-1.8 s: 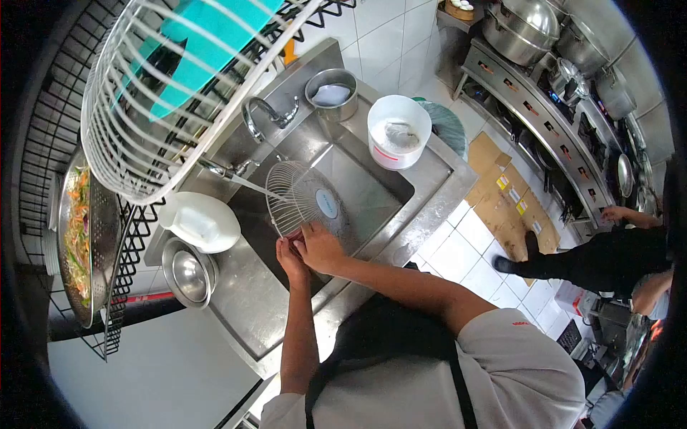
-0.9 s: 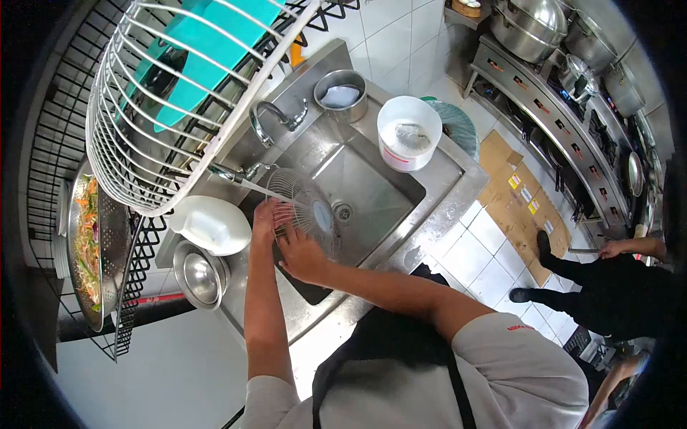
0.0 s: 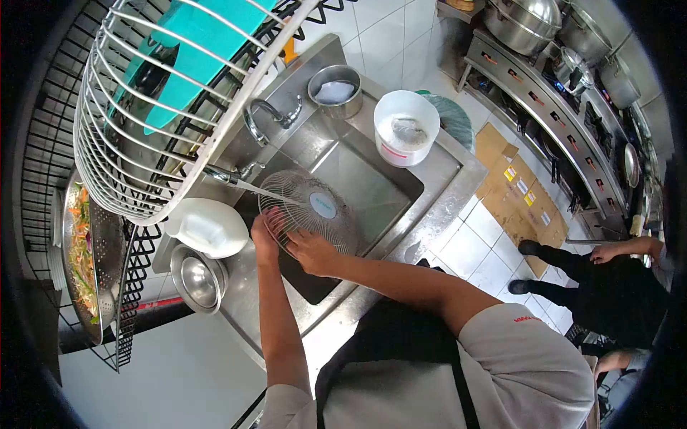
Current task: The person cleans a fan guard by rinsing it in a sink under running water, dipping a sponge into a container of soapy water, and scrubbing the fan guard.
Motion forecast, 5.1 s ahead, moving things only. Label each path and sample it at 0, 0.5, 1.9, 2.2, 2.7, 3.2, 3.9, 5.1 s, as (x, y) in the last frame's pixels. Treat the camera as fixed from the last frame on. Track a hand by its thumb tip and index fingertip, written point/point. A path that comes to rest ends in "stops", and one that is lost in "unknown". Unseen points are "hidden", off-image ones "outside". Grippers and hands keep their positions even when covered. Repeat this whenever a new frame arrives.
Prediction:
left hand: (263, 214)/(269, 208) (271, 238)/(278, 233) (274, 234)/(284, 237) (273, 203)/(279, 206) (265, 197)/(271, 199) (264, 200)/(271, 202) (266, 218)/(272, 218) (280, 239)/(287, 236)
right hand: (302, 256)/(295, 246) (304, 261)/(306, 242) (311, 256)/(312, 245) (318, 269)/(317, 260) (319, 261)/(318, 254) (320, 259)/(319, 250) (317, 261)/(316, 253) (309, 258)/(315, 237)

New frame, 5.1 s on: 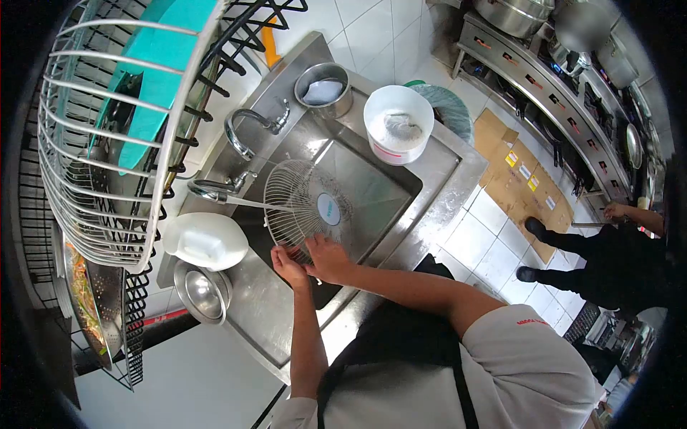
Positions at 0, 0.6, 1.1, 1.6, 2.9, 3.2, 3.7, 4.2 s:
left hand: (278, 248)/(285, 244) (267, 209)/(275, 213) (260, 220)/(270, 224) (263, 229)/(267, 225) (268, 232)/(277, 233) (260, 216)/(265, 215) (265, 248)/(279, 251) (263, 221)/(262, 216)
right hand: (309, 265)/(313, 244) (319, 260)/(313, 239) (317, 257)/(313, 241) (310, 256)/(307, 241) (311, 260)/(306, 244) (314, 265)/(307, 250) (310, 253)/(304, 236) (310, 248)/(301, 231)

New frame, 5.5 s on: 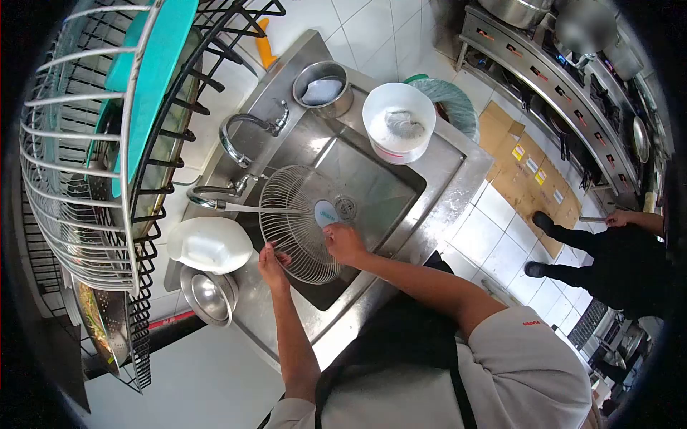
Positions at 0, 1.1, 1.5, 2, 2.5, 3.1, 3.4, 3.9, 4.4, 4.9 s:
round wire fan guard with blue hub: (306, 222) (308, 222) (311, 225) (308, 207) (304, 215) (303, 222) (307, 223) (307, 218) (306, 227) (308, 227)
left hand: (267, 246)/(275, 243) (263, 228)/(272, 238) (270, 243)/(281, 252) (282, 247)/(282, 240) (280, 246)/(286, 240) (290, 252)/(290, 244) (290, 257)/(292, 250) (289, 261)/(291, 252) stops
right hand: (328, 238)/(327, 230) (327, 251)/(326, 238) (326, 251)/(325, 240) (328, 254)/(324, 241) (340, 234)/(339, 233) (278, 169)/(279, 172) (293, 180)/(296, 171) (305, 160)/(310, 158) (351, 155)/(361, 149) (367, 166)/(371, 168)

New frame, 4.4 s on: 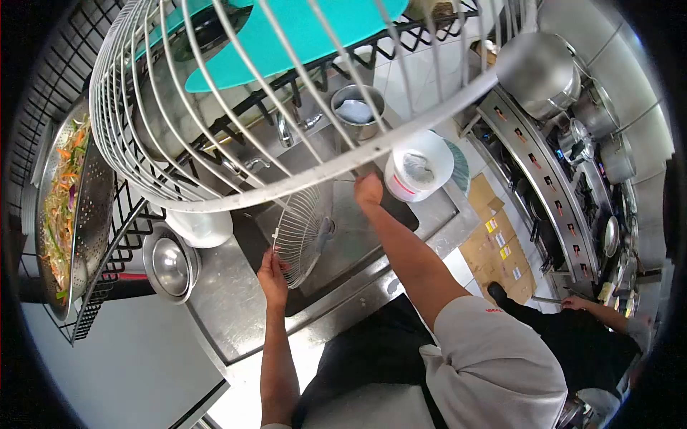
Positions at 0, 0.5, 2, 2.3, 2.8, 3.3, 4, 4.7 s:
round wire fan guard with blue hub: (302, 228) (304, 230) (299, 233) (300, 231) (302, 230) (304, 225) (316, 220) (303, 232)
soapy sponge: (416, 166) (416, 166) (416, 166) (416, 166) (416, 166) (408, 173) (362, 188) (307, 214)
chrome faucet handle: (258, 162) (258, 162) hidden hidden (259, 146) (253, 162) stops
left hand: (275, 255)/(279, 248) (274, 258)/(278, 251) (274, 258)/(277, 251) (272, 259)/(276, 254) (275, 261)/(274, 252) (282, 226)/(279, 217) (278, 226)/(287, 225) (270, 244)/(277, 237)
right hand: (359, 178)/(369, 176) (368, 193)/(370, 196) (259, 162)/(260, 167) (255, 131)/(255, 130) (260, 144)/(261, 146) (409, 173)/(408, 168) (368, 194)/(362, 177) (307, 226)/(300, 219)

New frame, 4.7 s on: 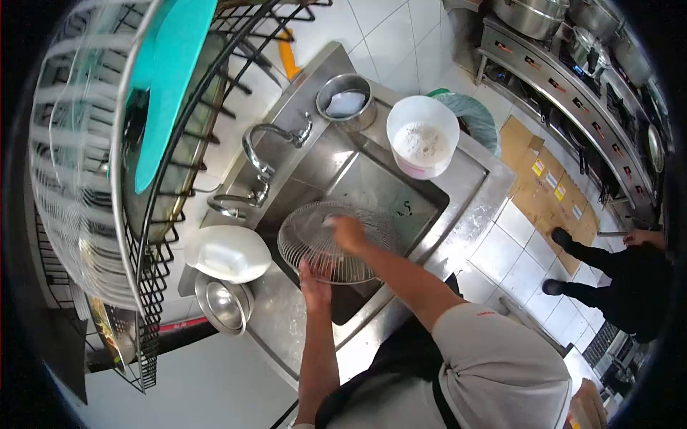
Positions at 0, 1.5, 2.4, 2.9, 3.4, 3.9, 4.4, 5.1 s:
soapy sponge: (333, 222) (319, 211) (345, 211) (292, 253) (317, 233) (319, 242) (313, 252) (334, 218)
left hand: (303, 262)/(310, 253) (288, 211)/(310, 212) (321, 256)/(327, 248) (319, 260)/(319, 251) (285, 226)/(302, 227) (305, 268)/(315, 257) (302, 270)/(312, 259) (300, 267)/(309, 258)
right hand: (336, 234)/(328, 229) (318, 218)/(317, 206) (348, 219)/(341, 210) (303, 248)/(289, 246) (324, 234)/(319, 223) (329, 251)/(319, 241) (322, 251)/(313, 247) (339, 224)/(332, 215)

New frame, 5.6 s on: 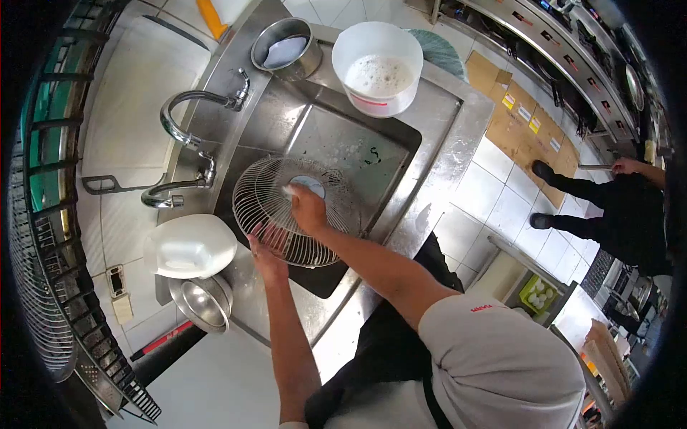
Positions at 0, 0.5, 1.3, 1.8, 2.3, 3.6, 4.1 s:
round wire fan guard with blue hub: (294, 210) (297, 204) (302, 197) (307, 203) (302, 209) (306, 201) (299, 195)
soapy sponge: (291, 190) (274, 236) (284, 186) (289, 217) (303, 181) (302, 171) (279, 207)
left hand: (247, 235)/(261, 223) (264, 243)/(273, 230) (242, 193)/(261, 186) (271, 242)/(283, 234) (279, 240)/(278, 226) (258, 226)/(270, 211) (261, 229)/(267, 212)
right hand: (283, 206)/(277, 198) (287, 228)/(275, 221) (291, 190)/(283, 180) (297, 212)/(286, 209) (314, 186)/(303, 178) (308, 171)/(298, 164) (286, 207)/(276, 203)

